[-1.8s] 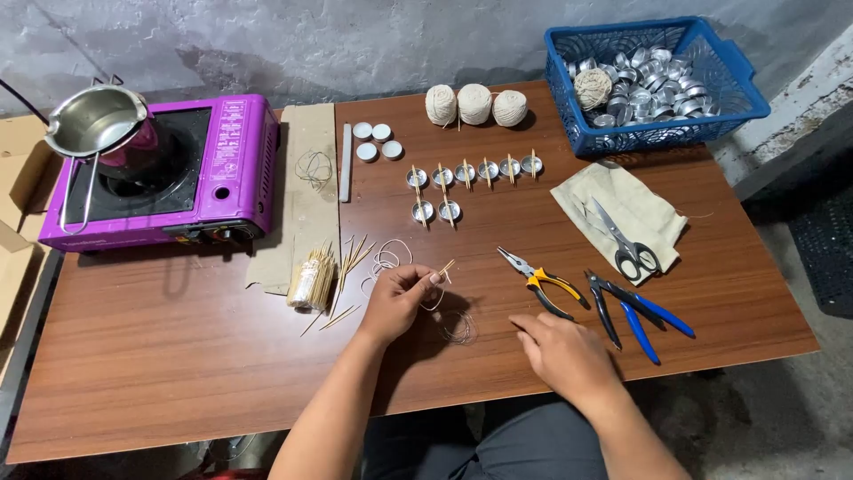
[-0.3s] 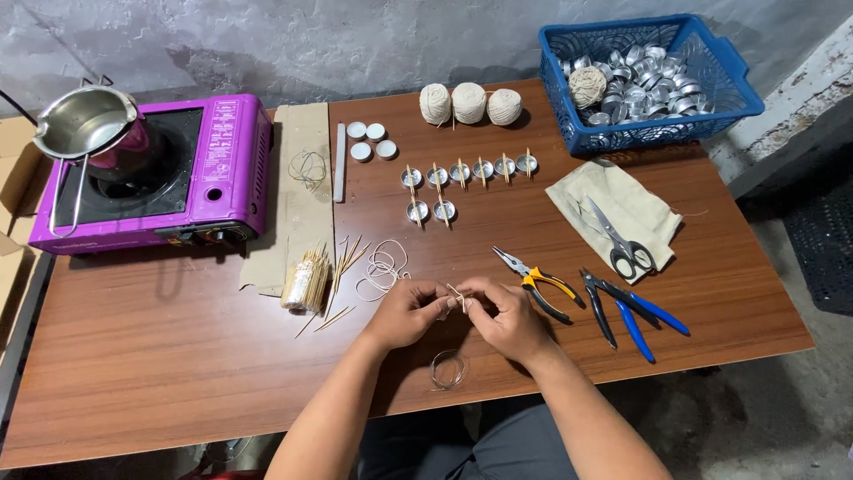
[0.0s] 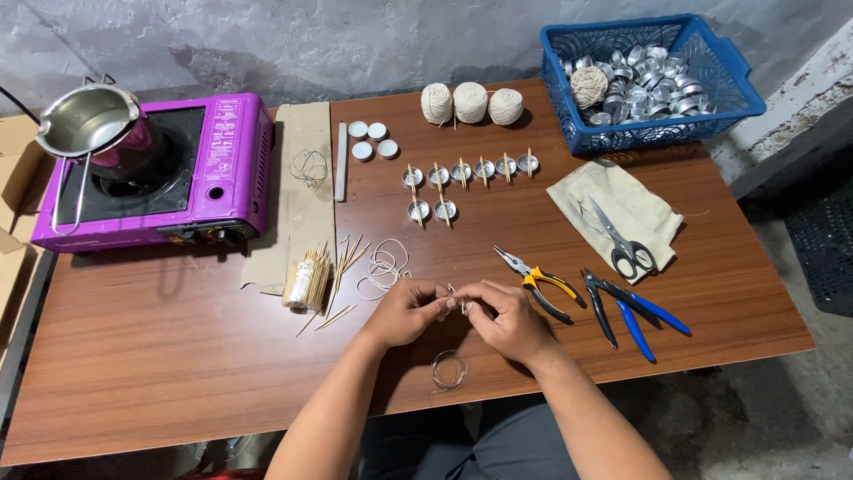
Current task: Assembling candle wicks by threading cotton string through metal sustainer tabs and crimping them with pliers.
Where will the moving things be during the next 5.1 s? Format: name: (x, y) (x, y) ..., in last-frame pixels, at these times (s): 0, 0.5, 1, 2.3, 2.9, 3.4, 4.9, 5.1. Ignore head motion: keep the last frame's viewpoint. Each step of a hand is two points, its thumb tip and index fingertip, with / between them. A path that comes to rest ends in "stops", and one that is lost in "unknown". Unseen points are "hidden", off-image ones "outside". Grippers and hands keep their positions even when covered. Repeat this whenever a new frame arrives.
coil of thin wire: (449, 371) (444, 373) (449, 368) (466, 356) (494, 345) (495, 345) (497, 349) (496, 356)
right hand: (468, 301)/(451, 295) (469, 312)/(455, 297) (465, 303)/(458, 300) (468, 306)/(466, 288) (480, 297)/(472, 296) stops

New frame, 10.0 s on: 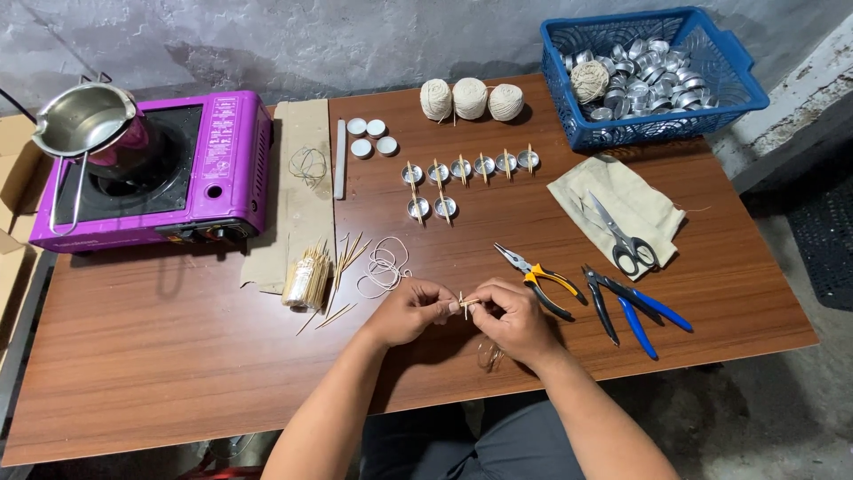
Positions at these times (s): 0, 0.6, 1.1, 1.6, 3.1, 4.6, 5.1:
toothpicks with white cotton wick: (464, 304) (469, 305) (474, 302) (471, 301) (461, 294) (456, 290) (456, 289)
black-handled scissors: (624, 241) (624, 241) (624, 241) (624, 241) (624, 241) (544, 345) (481, 366)
left hand: (459, 307)/(453, 316) (462, 305)/(460, 309) (460, 299)/(462, 300) (466, 302)/(464, 308) (459, 295)/(458, 305) stops
right hand: (470, 303)/(464, 302) (474, 302)/(472, 306) (475, 299)/(473, 306) (476, 301)/(469, 301) (621, 304)/(620, 287) (562, 381)/(522, 347) (488, 383)/(462, 369)

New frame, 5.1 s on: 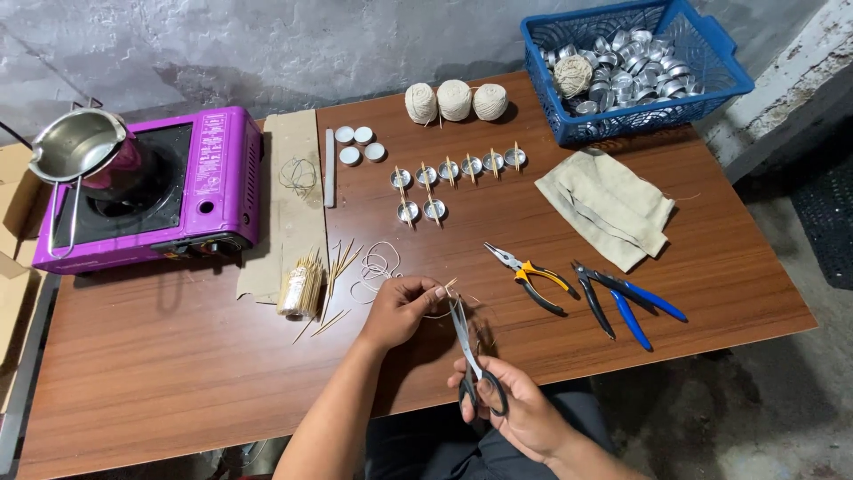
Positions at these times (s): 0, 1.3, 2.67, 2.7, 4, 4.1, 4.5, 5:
black-handled scissors: (472, 363) (470, 353) (470, 349) (471, 350) (540, 248) stops
right hand: (479, 380)/(455, 368) (464, 371)/(453, 356) (470, 373)/(457, 352) (473, 374)/(458, 354) (455, 296)/(455, 285) (454, 291)/(453, 282) (456, 289)/(456, 289) (461, 294)/(461, 298)

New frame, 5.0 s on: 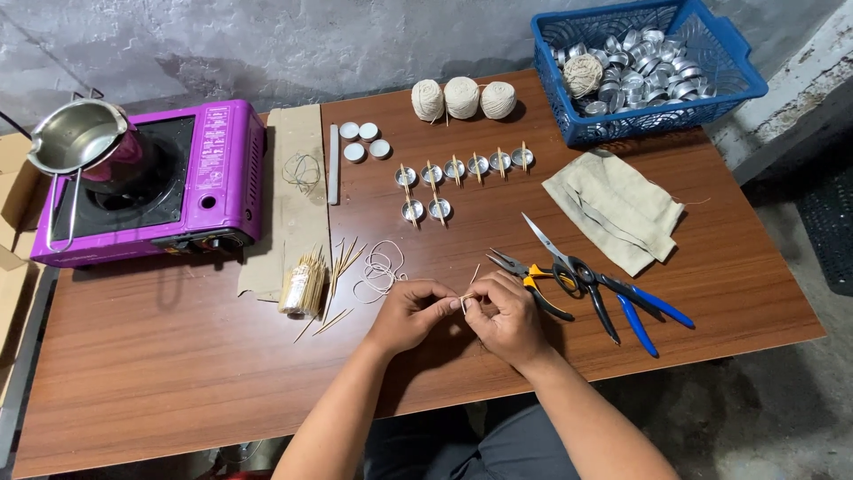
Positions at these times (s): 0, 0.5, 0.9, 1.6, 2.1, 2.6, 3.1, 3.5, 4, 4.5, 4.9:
toothpicks with white cotton wick: (461, 301) (466, 302) (464, 299) (446, 283) (442, 281) (441, 285) (439, 287) (437, 287) (441, 291) stops
yellow and black needle-nose pliers: (530, 276) (530, 276) (530, 276) (530, 276) (534, 277) (537, 271) (538, 277) (616, 279) (514, 302) (506, 309) (507, 311)
left hand: (462, 305)/(463, 302) (466, 309)/(469, 306) (459, 303)/(462, 305) (441, 286)/(446, 290) (438, 284)/(443, 290) (437, 288)/(440, 295) (433, 290)/(437, 295) (430, 289)/(435, 294) (434, 293)/(436, 300) (440, 295)/(438, 305) (441, 294)/(439, 304)
right hand: (468, 297)/(467, 300) (475, 298)/(474, 305) (472, 295)/(470, 298) (536, 267)/(528, 262) (538, 298)/(544, 290) (566, 293)/(555, 298) (564, 308)/(559, 316) (649, 309)/(616, 277) (526, 311)/(538, 320) (521, 317)/(533, 324) (520, 315)/(532, 324)

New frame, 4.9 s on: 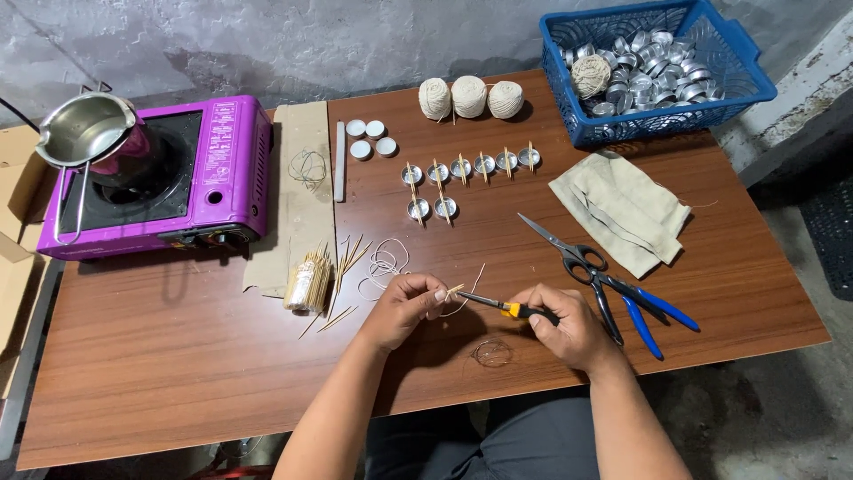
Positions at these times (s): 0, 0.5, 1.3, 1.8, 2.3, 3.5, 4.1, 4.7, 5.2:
yellow and black needle-nose pliers: (513, 309) (513, 315) (508, 314) (503, 315) (501, 309) (500, 314) (500, 307) (495, 316) (495, 315)
left hand: (447, 292)/(445, 302) (450, 293)/(456, 294) (458, 298)/(456, 290) (446, 294)/(460, 278) (447, 286)/(452, 270) (413, 277)/(444, 261) (419, 282)/(449, 297) (394, 277)/(459, 280) (414, 301)/(450, 297)
right hand: (526, 314)/(538, 323) (528, 314)/(535, 332) (523, 308)/(525, 322) (518, 310)/(518, 324) (517, 306)/(516, 320) (513, 307)/(514, 324) (512, 302)/(510, 319) (508, 309)/(506, 327) (507, 309)/(507, 326)

